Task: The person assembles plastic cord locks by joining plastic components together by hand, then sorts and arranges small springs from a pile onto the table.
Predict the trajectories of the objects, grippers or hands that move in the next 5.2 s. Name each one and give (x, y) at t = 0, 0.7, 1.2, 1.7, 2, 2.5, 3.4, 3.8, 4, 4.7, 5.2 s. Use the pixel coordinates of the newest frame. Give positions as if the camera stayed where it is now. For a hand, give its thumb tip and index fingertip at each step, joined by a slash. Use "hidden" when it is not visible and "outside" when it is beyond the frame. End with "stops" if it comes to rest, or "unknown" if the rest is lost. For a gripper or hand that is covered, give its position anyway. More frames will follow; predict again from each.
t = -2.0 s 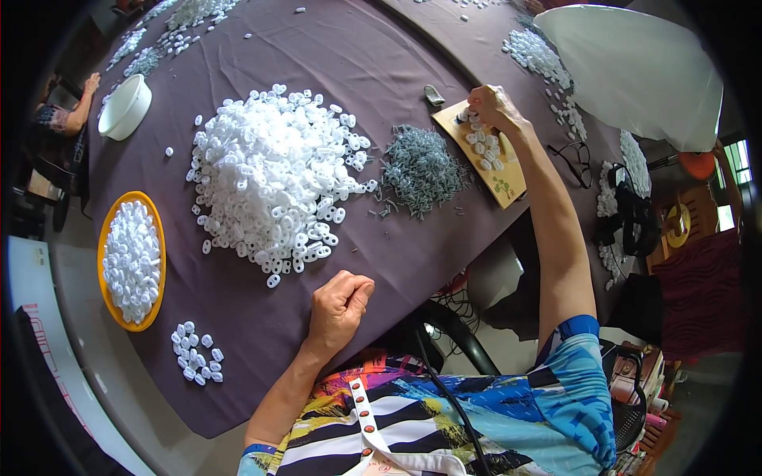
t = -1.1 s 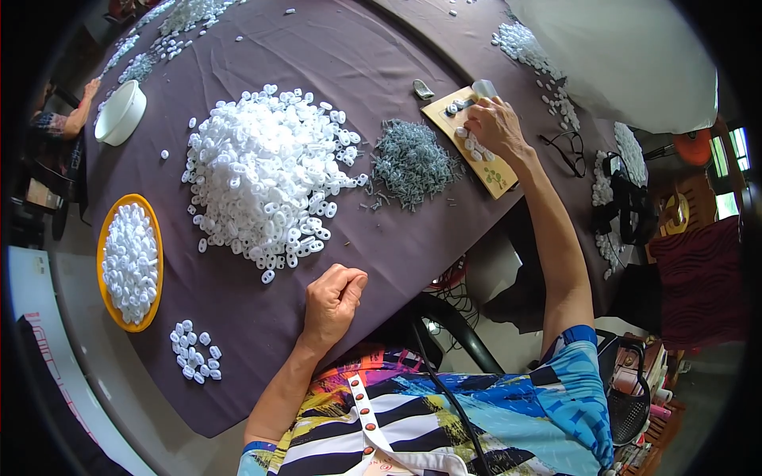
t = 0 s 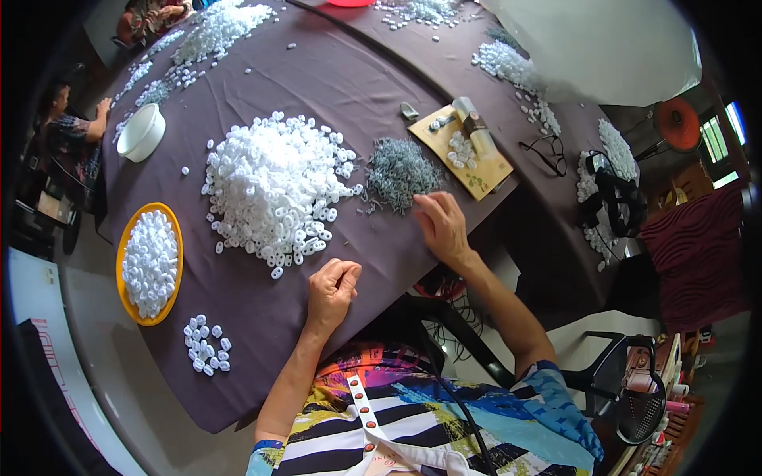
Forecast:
left hand: (358, 268)/(359, 272) (355, 285)/(356, 286) (291, 304)/(295, 306) (295, 298)/(296, 299) (293, 307)/(292, 307) (226, 317)/(220, 302) (296, 283)/(306, 279) (314, 282)/(314, 271) (318, 277)/(315, 264) (315, 280)/(316, 268) (314, 280)/(314, 272)
right hand: (420, 212)/(418, 198) (417, 213)/(410, 206) (290, 273)/(281, 265) (296, 260)/(293, 250) (303, 263)/(298, 257) (306, 276)/(302, 273) (316, 296)/(307, 289) (360, 225)/(359, 222) (368, 205)/(369, 202) (326, 269)/(325, 267) (328, 269)/(321, 266)

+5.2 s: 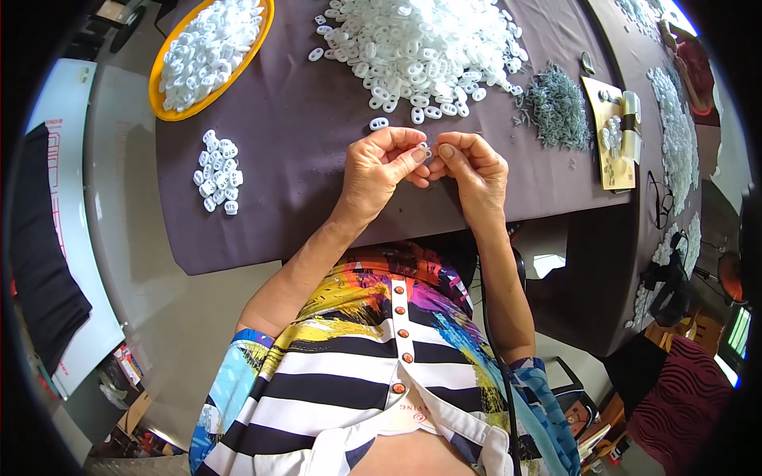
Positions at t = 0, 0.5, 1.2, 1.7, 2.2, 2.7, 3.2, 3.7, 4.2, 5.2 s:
white oval cord lock housing: (379, 123) (379, 123) (379, 123) (379, 123) (379, 123) (379, 123) (379, 123) (379, 123) (377, 129) (435, 116)
small white cord lock plunger: (425, 150) (424, 150) (422, 156) (424, 152) (426, 150) (419, 144) (410, 139) (387, 129) (363, 120) (421, 128)
small metal spring: (432, 146) (429, 148) (429, 149) (429, 150) (424, 145) (419, 141) (414, 136) (391, 123) (366, 110) (425, 122)
left hand: (422, 148)/(424, 139) (423, 146)/(427, 142) (422, 149)/(425, 149) (422, 148)/(424, 145) (426, 147)/(428, 144) (420, 160)/(424, 151) (404, 135)/(411, 140) (367, 120)/(375, 119) (352, 115)/(360, 115) (413, 122)/(420, 125)
right hand: (442, 146)/(437, 137) (435, 147)/(429, 144) (429, 150)/(425, 149) (435, 148)/(429, 142) (434, 147)/(429, 150) (433, 149)/(431, 155) (421, 136)/(413, 131) (410, 131)/(407, 123) (391, 134)/(389, 123) (446, 124)/(440, 109)

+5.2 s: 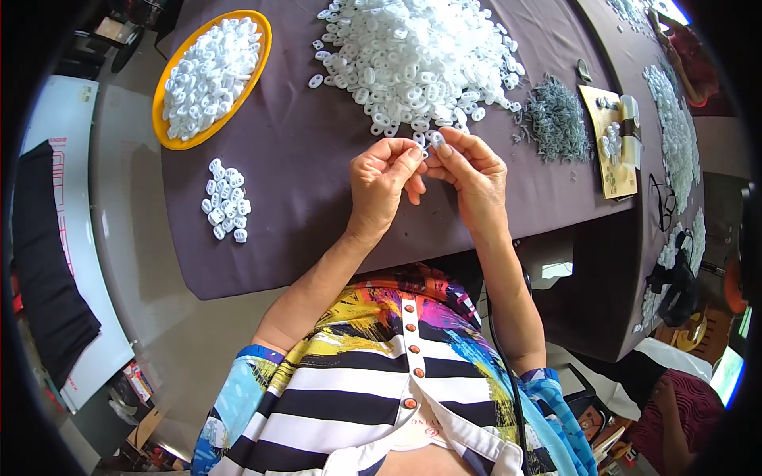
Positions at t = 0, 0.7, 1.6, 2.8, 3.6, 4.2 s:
white oval cord lock housing: (436, 139) (437, 141) (430, 145) (433, 152) (432, 158) (432, 164)
left hand: (415, 147)/(421, 149) (419, 148)/(424, 150) (423, 146)/(427, 151) (424, 140)/(421, 162) (424, 145)/(424, 165) (423, 151)/(427, 166)
right hand: (447, 147)/(440, 131) (449, 147)/(443, 131) (438, 151)/(433, 138) (428, 165)/(426, 137) (428, 167)/(424, 143) (428, 173)/(424, 149)

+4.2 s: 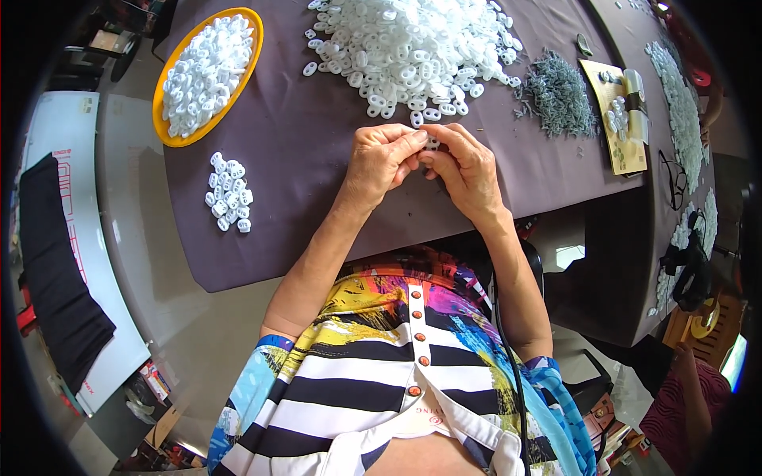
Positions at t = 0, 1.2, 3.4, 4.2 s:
right hand: (428, 152)/(423, 128) (428, 148)/(421, 128) (428, 148)/(437, 114) (427, 151)/(420, 129)

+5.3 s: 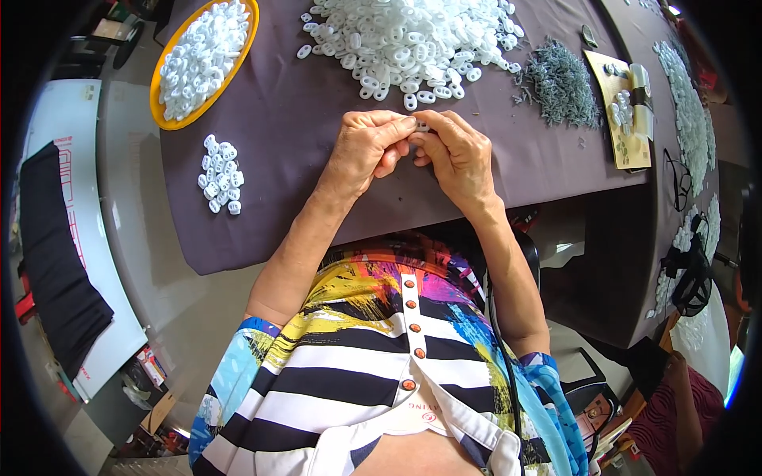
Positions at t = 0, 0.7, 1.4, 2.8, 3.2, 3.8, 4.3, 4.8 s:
white oval cord lock housing: (421, 125) (415, 123) (417, 125) (418, 126) (420, 125) (406, 130) (243, 169) hidden
left hand: (410, 116)/(419, 130) (406, 115)/(412, 132) (408, 116)/(414, 131) (406, 117)/(410, 132) (405, 116)/(406, 139) (399, 122)/(402, 136) (236, 166)/(235, 178) (248, 152)/(244, 157)
right hand: (421, 131)/(415, 115) (419, 140)/(414, 110) (423, 135)/(415, 115) (422, 135)/(415, 117) (421, 134)/(416, 116) (415, 139)/(412, 119) (416, 138)/(409, 123) (518, 108)/(515, 102)

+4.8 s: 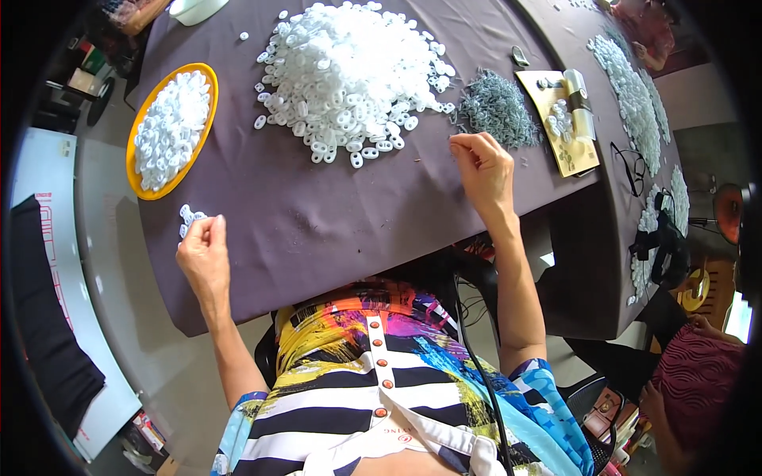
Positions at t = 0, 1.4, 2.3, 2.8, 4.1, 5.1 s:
left hand: (221, 218)/(218, 222) (392, 145)/(386, 145) (350, 167)/(351, 157) (371, 143)/(373, 137) (351, 140)/(349, 132) (359, 146)/(362, 154)
right hand: (458, 145)/(454, 140) (438, 148)/(434, 139) (435, 151)/(432, 147) (433, 150)/(431, 146) (432, 146)/(429, 141) (424, 151)/(420, 149)

